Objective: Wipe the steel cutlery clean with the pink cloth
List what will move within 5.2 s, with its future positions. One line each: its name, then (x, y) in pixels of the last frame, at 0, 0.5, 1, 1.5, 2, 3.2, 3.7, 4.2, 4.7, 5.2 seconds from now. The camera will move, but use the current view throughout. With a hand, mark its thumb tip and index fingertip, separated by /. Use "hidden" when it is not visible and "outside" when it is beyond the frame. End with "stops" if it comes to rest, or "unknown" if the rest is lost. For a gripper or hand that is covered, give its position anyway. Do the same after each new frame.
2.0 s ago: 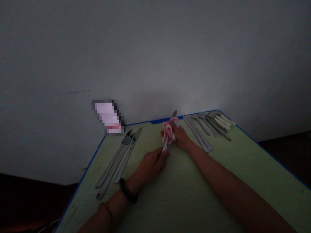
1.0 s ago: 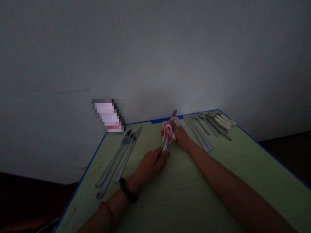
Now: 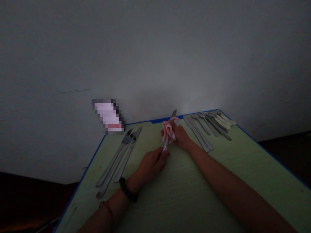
steel table knife: (168, 135) (168, 136) (168, 136) (168, 136) (168, 136) (168, 136) (168, 136) (168, 137) (173, 142) (169, 138)
pink and white cloth: (170, 129) (170, 129) (170, 129) (169, 129) (169, 129) (169, 130) (169, 130) (169, 130) (178, 127) (170, 131)
left hand: (168, 151)/(168, 158) (167, 152)/(168, 158) (168, 152)/(169, 158) (167, 152)/(169, 157) (168, 151)/(169, 158) (168, 152)/(168, 158) (168, 152)/(168, 158) (168, 153)/(168, 158) (169, 159)/(169, 157) (166, 156)/(167, 151)
right hand: (169, 121)/(164, 128) (169, 121)/(164, 128) (170, 121)/(164, 129) (170, 121)/(164, 129) (170, 121)/(164, 129) (169, 121)/(164, 129) (169, 121)/(165, 129) (169, 121)/(164, 128) (184, 116)/(178, 122) (174, 120)/(167, 132)

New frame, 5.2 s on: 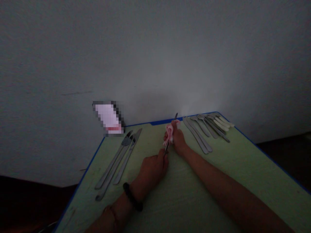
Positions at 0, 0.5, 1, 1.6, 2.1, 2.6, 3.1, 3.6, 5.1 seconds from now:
steel table knife: (169, 140) (175, 145) (169, 137) (172, 139) (170, 137) (169, 135) (169, 135) (172, 139) (173, 141)
pink and white cloth: (170, 133) (181, 128) (172, 127) (179, 126) (178, 126) (178, 125) (177, 124) (177, 126) (180, 127)
left hand: (166, 157)/(166, 153) (170, 164)/(173, 162) (165, 152)/(169, 150) (165, 152)/(170, 152) (164, 151)/(169, 151) (162, 148)/(165, 148) (163, 151)/(165, 149) (165, 153)/(167, 153) (164, 156)/(166, 159)
right hand: (174, 122)/(166, 133) (190, 118)/(181, 121) (178, 121)/(171, 120) (180, 120)/(176, 119) unknown

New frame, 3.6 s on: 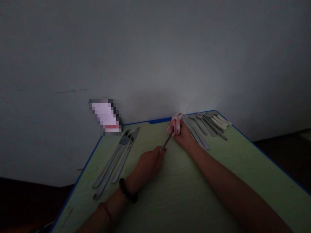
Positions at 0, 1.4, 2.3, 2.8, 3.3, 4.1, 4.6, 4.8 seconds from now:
steel table knife: (170, 137) (171, 139) (163, 134) (170, 143) stops
pink and white cloth: (175, 124) (178, 125) (163, 132) (175, 127) (172, 129) (168, 130) (172, 130) (172, 130)
left hand: (163, 151)/(166, 151) (162, 155)/(164, 158) (160, 147)/(161, 152) (163, 160)/(162, 159) (162, 156)/(160, 158) (163, 155)/(161, 158) (165, 155)/(164, 156) (165, 155)/(163, 156)
right hand: (181, 117)/(177, 117) (186, 117)/(179, 118) (167, 122)/(158, 130) (182, 118)/(176, 120) (177, 119)/(172, 125) (171, 120)/(166, 128) (175, 119)/(172, 128) (175, 119)/(172, 127)

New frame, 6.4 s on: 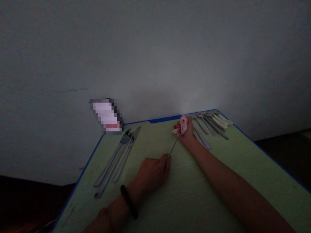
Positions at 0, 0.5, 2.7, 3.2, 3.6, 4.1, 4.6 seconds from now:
steel table knife: (174, 144) (169, 142) (171, 142) (171, 142) (171, 142) (171, 142) (167, 134)
pink and white cloth: (181, 126) (173, 128) (171, 130) (170, 130) (170, 130) (170, 130) (167, 131)
left hand: (170, 162)/(168, 160) (165, 155)/(164, 154) (170, 164)/(165, 166) (170, 164)/(165, 167) (170, 164)/(165, 167) (170, 164)/(165, 166) (165, 152)/(163, 157)
right hand: (186, 116)/(183, 121) (179, 118)/(172, 124) (173, 119)/(170, 125) (172, 119)/(169, 126) (172, 119)/(168, 126) (172, 119)/(169, 125) (170, 120)/(166, 130)

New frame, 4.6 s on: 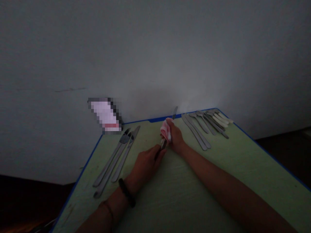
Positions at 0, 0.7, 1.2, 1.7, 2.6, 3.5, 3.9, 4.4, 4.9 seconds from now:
steel table knife: (166, 133) (166, 127) (168, 128) (168, 127) (166, 125) stops
pink and white cloth: (166, 131) (160, 135) hidden hidden (163, 135) stops
left hand: (164, 152)/(162, 157) (160, 148)/(160, 151) (160, 149)/(160, 148) (161, 148)/(162, 146) (163, 150)/(162, 152) (165, 152)/(163, 155) stops
right hand: (169, 120)/(165, 129) (160, 127)/(159, 133) unknown

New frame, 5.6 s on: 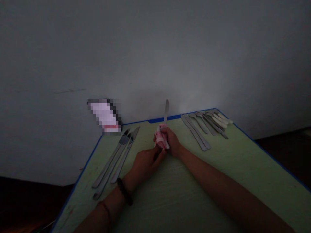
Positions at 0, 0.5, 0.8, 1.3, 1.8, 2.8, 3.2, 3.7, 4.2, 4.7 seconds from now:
steel table knife: (164, 126) (164, 126) (164, 126) (164, 126) (165, 134) (164, 129) (165, 127) (163, 124) (163, 126) (164, 132)
left hand: (165, 153)/(162, 157) (165, 153)/(162, 157) (165, 153)/(161, 157) (165, 153)/(162, 156) (161, 150)/(161, 156) (157, 147)/(159, 151) (155, 147)/(155, 150) (156, 148)/(154, 151) (158, 149)/(156, 151) (161, 151)/(158, 154)
right hand: (161, 128)/(158, 133) (161, 128)/(158, 133) (161, 128)/(159, 133) (161, 128)/(159, 133) (166, 125)/(163, 128) (155, 134)/(158, 135) (153, 137)/(158, 132) (153, 135)/(156, 131) (155, 134)/(156, 133) (165, 123)/(160, 128)

